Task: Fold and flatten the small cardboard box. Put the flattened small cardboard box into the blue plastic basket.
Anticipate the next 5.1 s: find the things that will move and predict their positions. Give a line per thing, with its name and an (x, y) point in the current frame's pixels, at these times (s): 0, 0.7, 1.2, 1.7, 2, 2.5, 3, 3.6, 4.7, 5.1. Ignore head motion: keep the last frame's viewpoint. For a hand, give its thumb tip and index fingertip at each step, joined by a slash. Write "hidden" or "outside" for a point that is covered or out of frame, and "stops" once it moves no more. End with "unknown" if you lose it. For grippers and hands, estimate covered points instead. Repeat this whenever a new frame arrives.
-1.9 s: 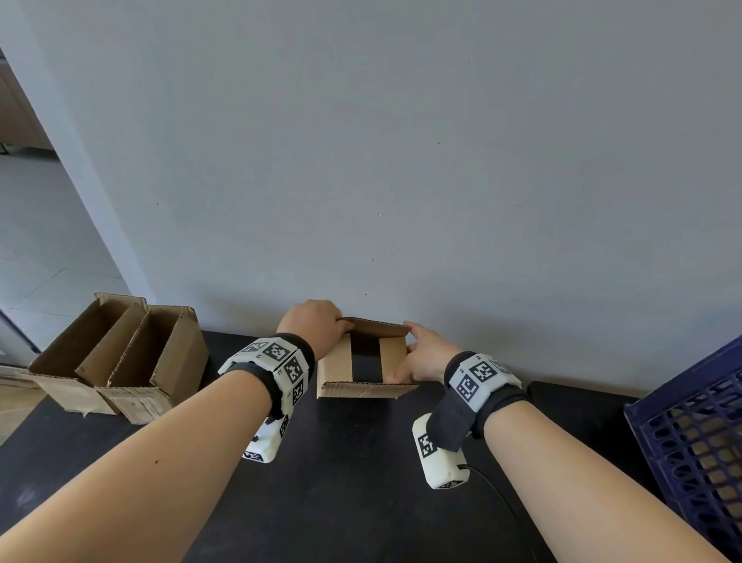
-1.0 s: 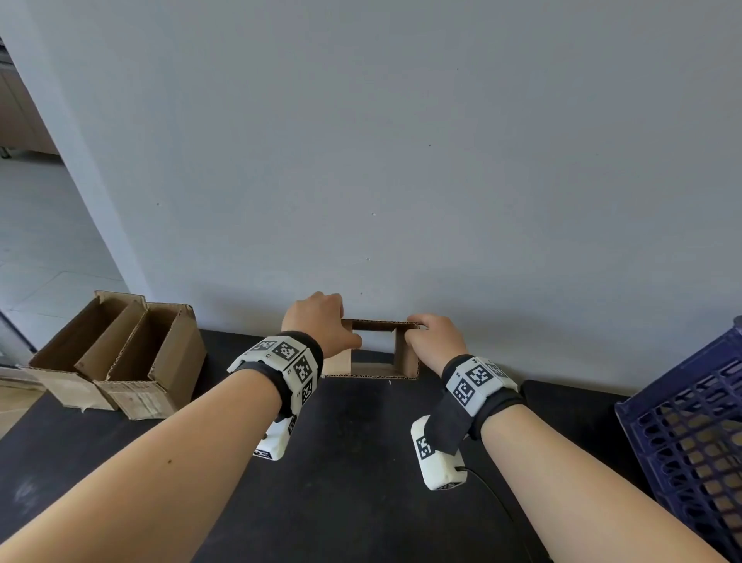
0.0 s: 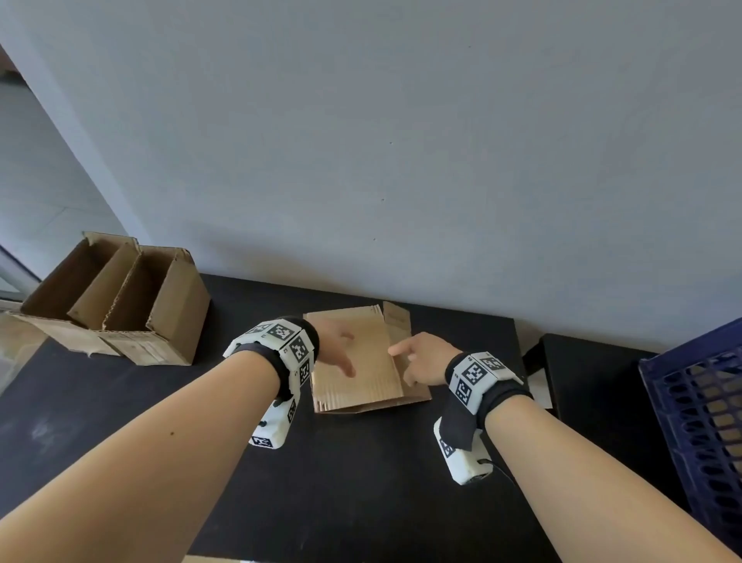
small cardboard box: (368, 359) (357, 363) (369, 354) (390, 357) (420, 354) (437, 365) (431, 360) (489, 374) outside outside
left hand: (355, 371)/(352, 332) (333, 359)/(337, 346) (343, 320)/(342, 326) (351, 309)/(350, 321) (393, 312)/(392, 312) (426, 330)/(420, 335) (385, 314)/(362, 316) (463, 333)/(422, 318) outside outside
right hand: (408, 382)/(389, 353) (397, 359)/(378, 361) (417, 321)/(410, 323) (415, 328)/(424, 328) (435, 325)/(453, 325) (458, 368)/(474, 353) (472, 362)/(469, 362) (519, 362)/(517, 352) outside outside

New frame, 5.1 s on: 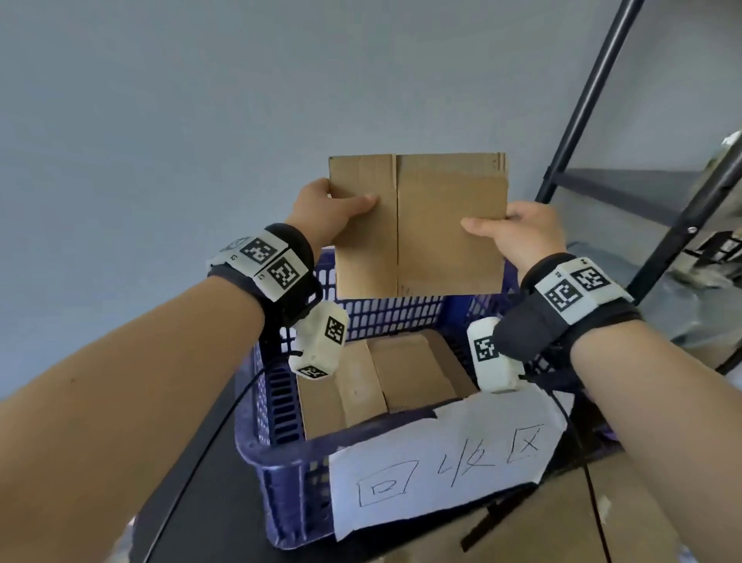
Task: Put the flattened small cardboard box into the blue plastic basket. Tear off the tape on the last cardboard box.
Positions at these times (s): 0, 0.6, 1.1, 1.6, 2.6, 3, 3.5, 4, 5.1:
small cardboard box: (419, 225) (403, 341) (393, 382) (393, 383) (390, 377) (390, 377) (390, 377) hidden hidden
left hand: (377, 197)/(350, 189) (375, 330)/(349, 329) (360, 369)/(340, 353) (362, 371)/(339, 356) (370, 313)/(349, 307) (356, 245)/(341, 234) (179, 248)/(167, 218) outside outside
right hand: (453, 220)/(480, 226) (428, 332)/(437, 321) (416, 374)/(432, 360) (413, 375)/(426, 353) (417, 308)/(405, 297) (389, 248)/(373, 238) (236, 248)/(213, 225) outside outside

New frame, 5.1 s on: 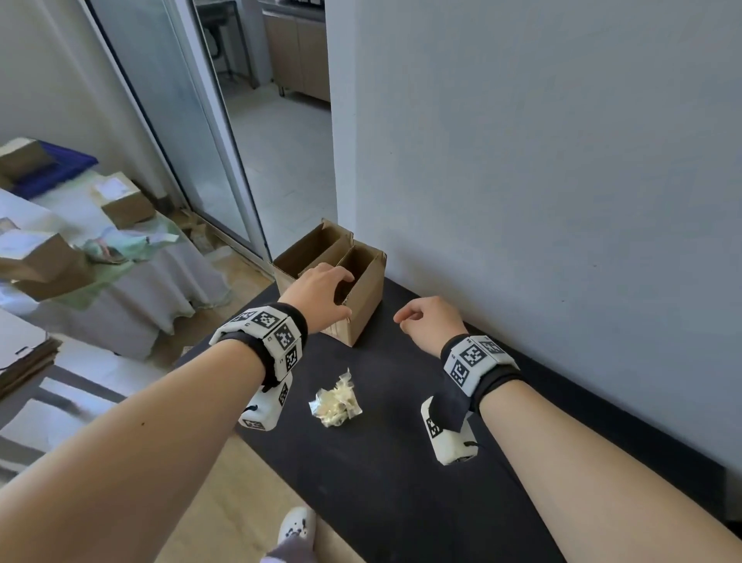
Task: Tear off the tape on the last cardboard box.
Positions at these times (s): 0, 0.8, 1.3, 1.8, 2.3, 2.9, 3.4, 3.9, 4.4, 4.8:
taped cardboard box: (358, 293) (388, 326) (466, 350) (464, 363) (463, 368) stops
left hand: (352, 308)/(353, 275) (413, 289)/(415, 300) (450, 286)/(457, 295) (480, 328)/(486, 312) (483, 369)/(489, 330) stops
right hand: (405, 318)/(392, 318) (446, 313)/(434, 314) (521, 340)/(508, 331) (505, 368)/(498, 350) (503, 369)/(497, 349) (503, 369)/(497, 343) (501, 366)/(495, 345) (500, 360)/(497, 353) (511, 344)/(511, 346) (509, 351)/(512, 348)

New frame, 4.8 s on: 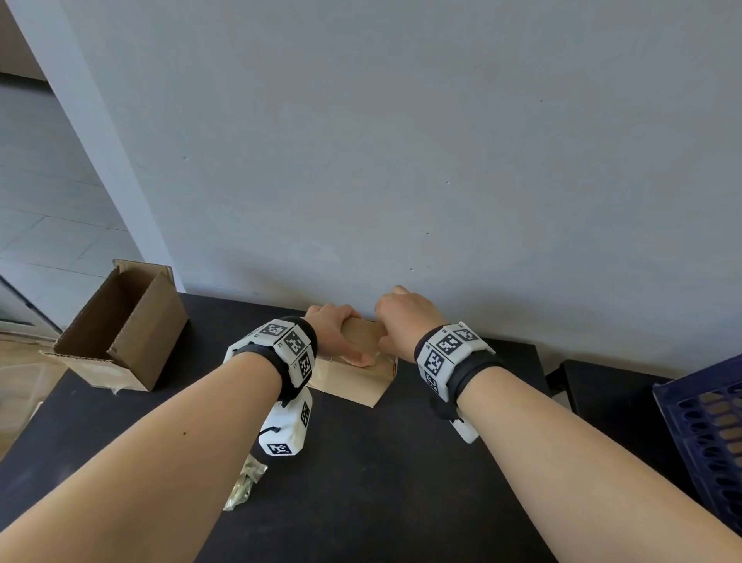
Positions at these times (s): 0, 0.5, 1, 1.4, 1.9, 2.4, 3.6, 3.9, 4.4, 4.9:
taped cardboard box: (354, 364) (356, 364) (355, 366) (355, 368) (353, 367) (354, 366) (358, 370) (365, 382) (366, 381) (346, 375)
strip of clear tape: hidden hidden hidden hidden hidden hidden hidden (395, 334) (384, 364) (384, 364)
left hand: (372, 361)/(359, 322) (372, 360)/(359, 321) (370, 363)/(358, 323) (369, 364)/(357, 323) (370, 364)/(358, 323) (372, 362)/(359, 321) (387, 358)/(368, 311) (407, 361)/(401, 308) (378, 347)/(382, 315) (357, 346)/(366, 323)
right hand: (389, 335)/(391, 332) (399, 340)/(382, 328) (389, 346)/(372, 333) (388, 345)/(379, 347) (373, 355)/(389, 346) (371, 343)/(394, 348) (401, 326)/(406, 330) (392, 315)/(398, 321) (412, 312)/(413, 318) (409, 301)/(408, 304)

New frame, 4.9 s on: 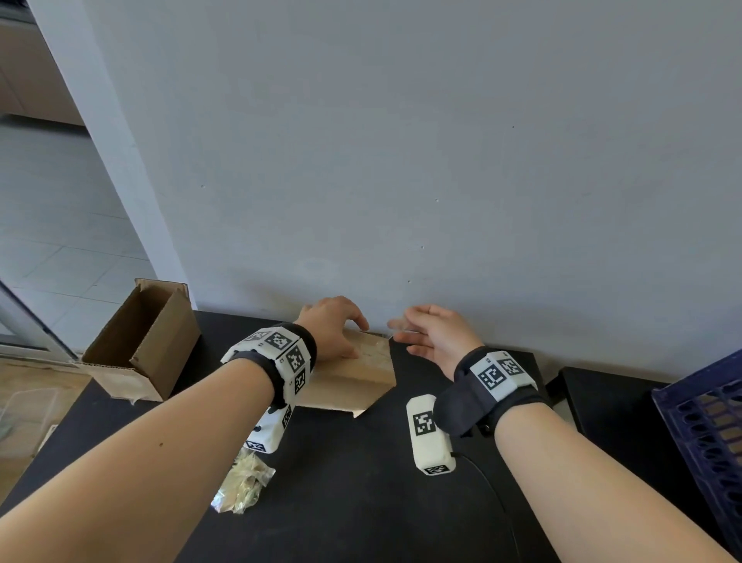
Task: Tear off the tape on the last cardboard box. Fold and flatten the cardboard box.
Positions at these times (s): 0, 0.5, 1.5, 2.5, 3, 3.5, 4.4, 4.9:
strip of clear tape: (371, 360) (371, 360) (373, 348) (453, 344) (415, 333) (264, 419) (217, 477) hidden
left hand: (359, 352)/(367, 331) (362, 352)/(363, 329) (343, 356)/(339, 332) (406, 347)/(390, 324) (372, 307)/(377, 322) (268, 381)/(269, 390) (223, 475)/(227, 476) (230, 392)/(230, 393)
right hand: (406, 308)/(405, 311) (393, 311)/(393, 323) (396, 360)/(398, 355) (458, 352)/(456, 347) (391, 323)/(395, 312) (268, 389)/(271, 386) (227, 472)/(246, 472) (222, 384)/(223, 396)

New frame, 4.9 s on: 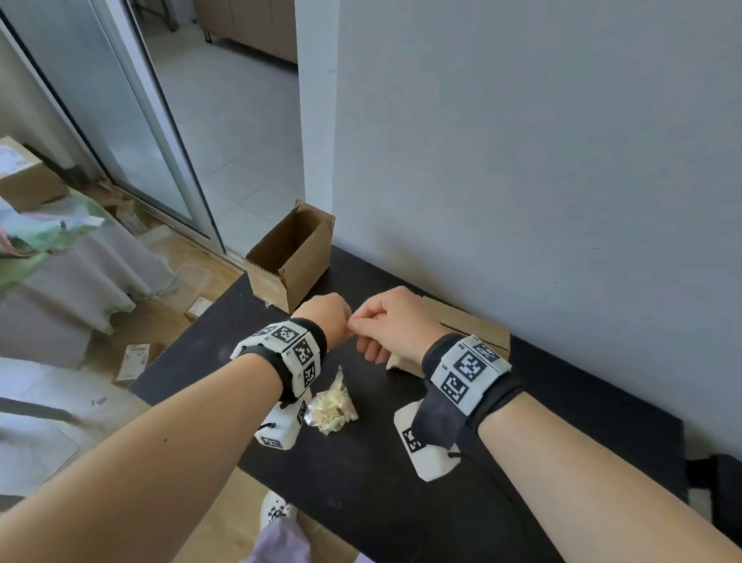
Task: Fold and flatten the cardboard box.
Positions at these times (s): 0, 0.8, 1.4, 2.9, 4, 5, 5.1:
taped cardboard box: (461, 331) (460, 351) (455, 366) (482, 341) (458, 363) (443, 364) (446, 362)
left hand: (348, 327)/(345, 328) (447, 306)/(443, 301) (443, 315)/(450, 305) (477, 338)/(462, 303) (446, 343)/(449, 305) (415, 319)/(404, 309) (423, 309)/(407, 312)
right hand: (351, 320)/(349, 330) (508, 345)/(511, 331) (479, 355)/(501, 332) (504, 342)/(531, 318) (487, 405)/(495, 358) (498, 368)/(472, 364) (520, 373)/(493, 363)

